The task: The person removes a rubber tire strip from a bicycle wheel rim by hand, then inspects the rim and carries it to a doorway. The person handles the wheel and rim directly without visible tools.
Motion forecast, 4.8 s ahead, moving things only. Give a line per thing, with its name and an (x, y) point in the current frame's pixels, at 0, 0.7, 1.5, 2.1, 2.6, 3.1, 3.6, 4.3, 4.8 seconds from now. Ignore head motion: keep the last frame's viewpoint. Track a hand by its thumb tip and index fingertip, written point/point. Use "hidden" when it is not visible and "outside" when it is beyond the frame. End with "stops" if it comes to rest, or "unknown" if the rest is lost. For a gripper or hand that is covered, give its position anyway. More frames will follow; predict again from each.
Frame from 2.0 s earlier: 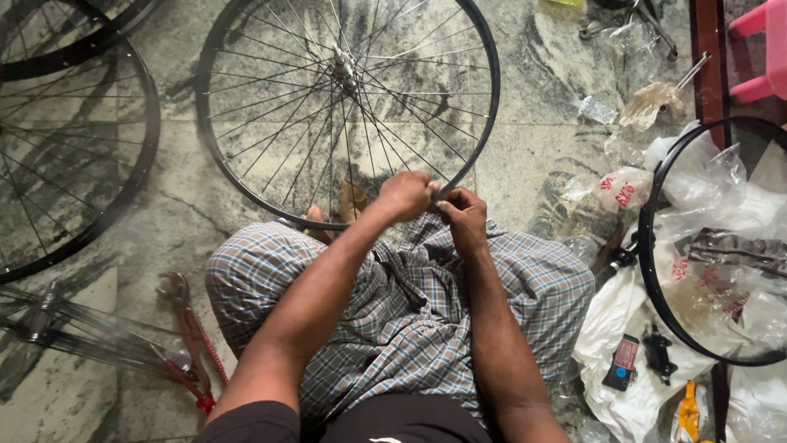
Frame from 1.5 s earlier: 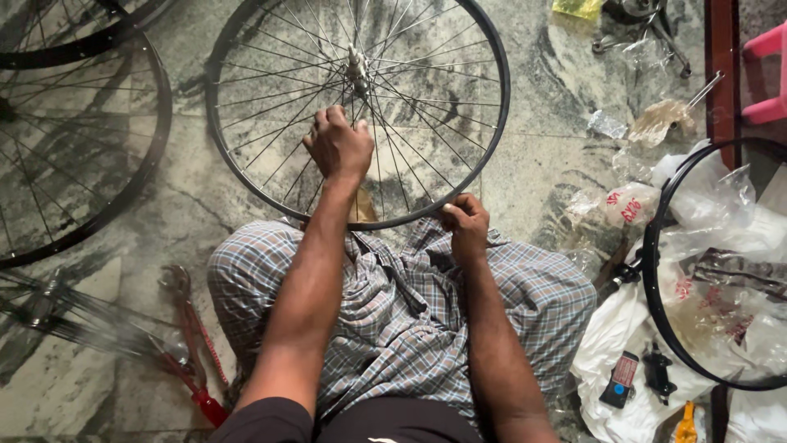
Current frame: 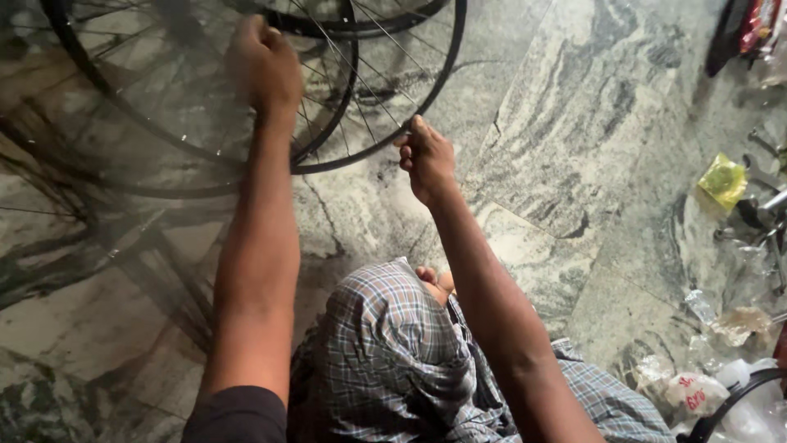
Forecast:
black spoked bicycle wheel with silver hub: (256, 25) (335, 52) stops
bare black bicycle rim: (756, 425) (756, 425) (756, 425) (756, 425) outside outside outside (689, 194) (633, 198)
left hand: (268, 33)/(266, 40) (599, 356)/(597, 337) outside outside outside (701, 415)/(690, 391) (738, 417)/(721, 420) (564, 180)/(567, 201) (494, 136)/(510, 159)
right hand: (416, 117)/(407, 126) (536, 328)/(537, 326) outside outside outside outside outside (715, 387)/(702, 389) (645, 316)/(644, 319)

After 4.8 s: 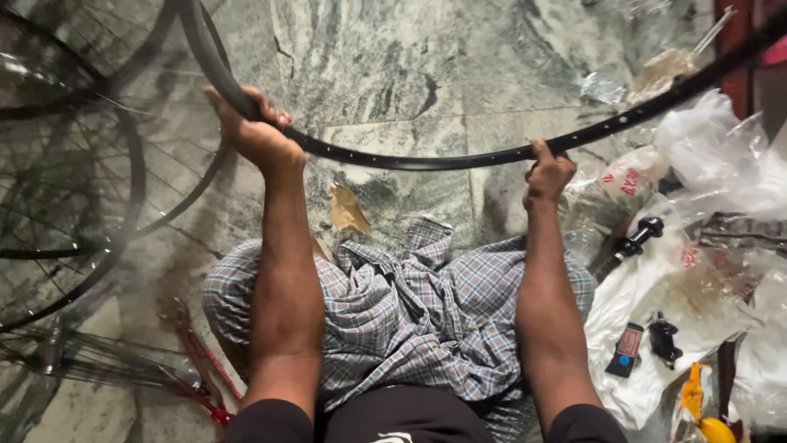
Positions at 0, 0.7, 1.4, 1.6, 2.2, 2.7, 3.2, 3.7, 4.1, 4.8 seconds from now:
bare black bicycle rim: (473, 31) (427, 29) (447, 60) (464, 63) (438, 63) (409, 66) stops
left hand: (205, 96)/(253, 101) (134, 69)/(191, 81) (225, 103)/(219, 96) (243, 76)/(241, 71) (253, 74)/(247, 74) (286, 108)/(289, 123) (291, 131)/(273, 126) (305, 101)/(302, 105) (419, 195)/(416, 189) (409, 194)/(407, 191)
right hand: (536, 142)/(536, 145) (527, 140)/(527, 140) (530, 139)/(530, 140) (530, 142)/(531, 143) (537, 140)/(540, 137) (513, 156)/(521, 151) (508, 151)/(515, 142) (526, 141)/(521, 146) (521, 143)/(518, 154) (518, 144)/(521, 150)

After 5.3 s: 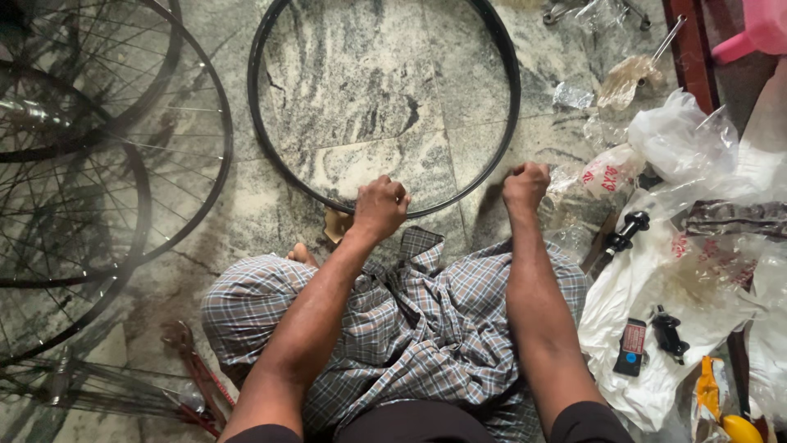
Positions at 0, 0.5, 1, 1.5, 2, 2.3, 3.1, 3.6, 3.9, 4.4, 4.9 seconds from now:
bare black bicycle rim: (384, 86) (383, 88) (401, 76) (375, 52) (331, 80) (309, 133) (329, 74) (302, 85) (298, 67) (284, 109) (344, 56)
left hand: (409, 198)/(401, 202) (407, 221)/(405, 213) (447, 196)/(426, 207) (432, 167)/(426, 170) (408, 158)/(401, 138) (389, 173)/(383, 153) (377, 160)/(364, 152) (383, 171)/(365, 152) (356, 172)/(343, 165) (367, 157)/(347, 129) (384, 167)/(369, 158)
right hand: (518, 174)/(516, 174) (521, 173)/(522, 166) (538, 172)/(543, 167) (374, 270)/(381, 252) (369, 280)/(376, 274) (380, 285)/(376, 260) (358, 263)/(361, 253) (354, 269)/(362, 247) (360, 251)/(364, 229) (387, 237)/(381, 194) (364, 249)/(363, 231)

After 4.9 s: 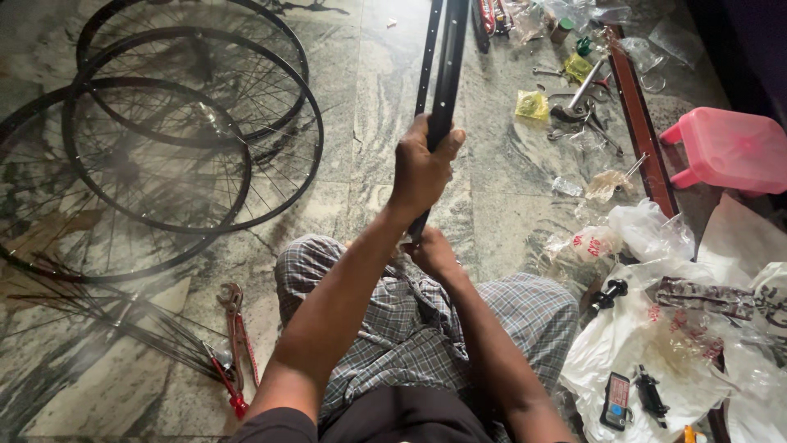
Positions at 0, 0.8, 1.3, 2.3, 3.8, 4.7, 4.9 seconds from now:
bare black bicycle rim: (437, 98) (431, 93) (446, 95) (459, 96) (508, 121) (511, 137) (509, 148)
left hand: (461, 130)/(451, 133) (462, 135)/(447, 136) (470, 130)/(460, 129) (482, 137)/(471, 129) (501, 212)/(487, 210) (486, 234)/(476, 217) (416, 193)/(410, 187)
right hand: (404, 245)/(406, 232) (434, 208)/(438, 191) (418, 228)/(421, 222) (435, 232)/(450, 230) (468, 258)/(476, 249) (496, 154)/(507, 145) (496, 152)/(504, 150)

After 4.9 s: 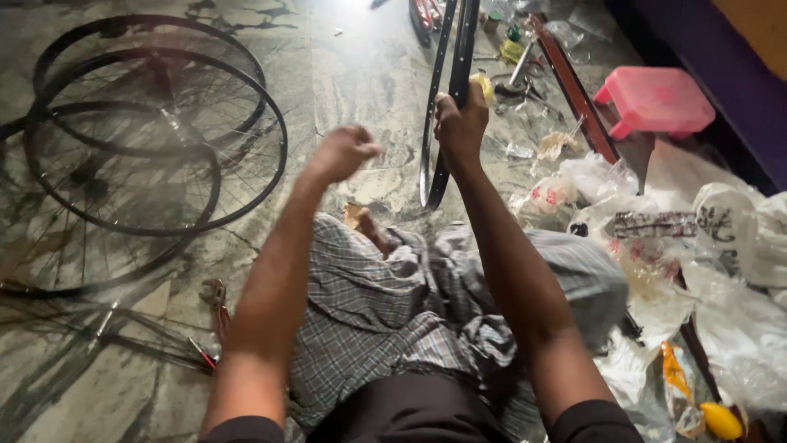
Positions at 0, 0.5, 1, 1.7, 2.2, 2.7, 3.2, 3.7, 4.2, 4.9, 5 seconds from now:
bare black bicycle rim: (450, 89) (470, 84) (470, 57) outside outside (480, 5) (463, 13) outside outside outside outside
left hand: (378, 150)/(372, 149) (359, 191)/(347, 184) (367, 203)/(358, 181) (363, 208)/(346, 184) (365, 211)/(348, 189) (369, 203)/(350, 177) (436, 128)/(439, 145) outside outside outside outside
right hand: (439, 95)/(446, 92) (459, 114)/(469, 109) (464, 92)/(476, 81) (474, 35)/(484, 27) outside (487, 38)/(489, 27) (481, 82)/(483, 81) outside outside outside outside

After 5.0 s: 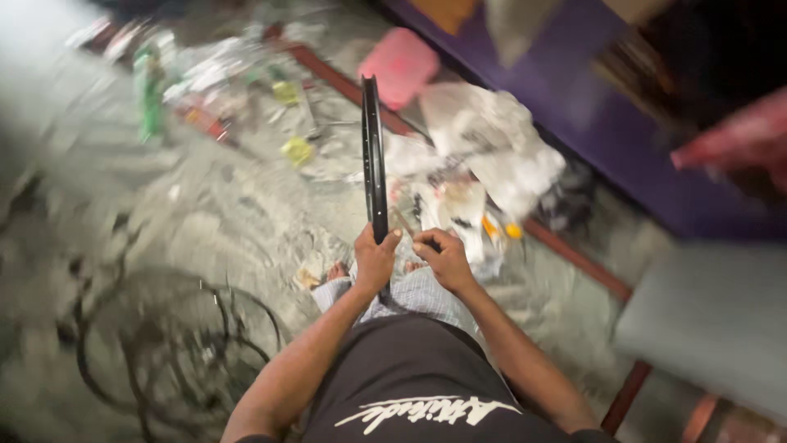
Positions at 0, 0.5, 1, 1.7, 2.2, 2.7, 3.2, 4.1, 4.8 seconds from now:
bare black bicycle rim: (376, 191) (515, 274) (561, 395) outside (482, 311) (293, 190) (100, 174) outside outside
left hand: (397, 230)/(391, 235) (486, 308)/(474, 304) (519, 407)/(517, 401) outside/(472, 434) (427, 343)/(428, 334) (308, 238)/(302, 243) (136, 187)/(136, 194) outside outside
right hand: (416, 245)/(416, 242) (485, 316)/(485, 314) (522, 396)/(522, 394) (483, 438)/(482, 441) (433, 334)/(434, 335) (343, 250)/(344, 248) (228, 202)/(229, 201) (0, 43)/(4, 47) outside

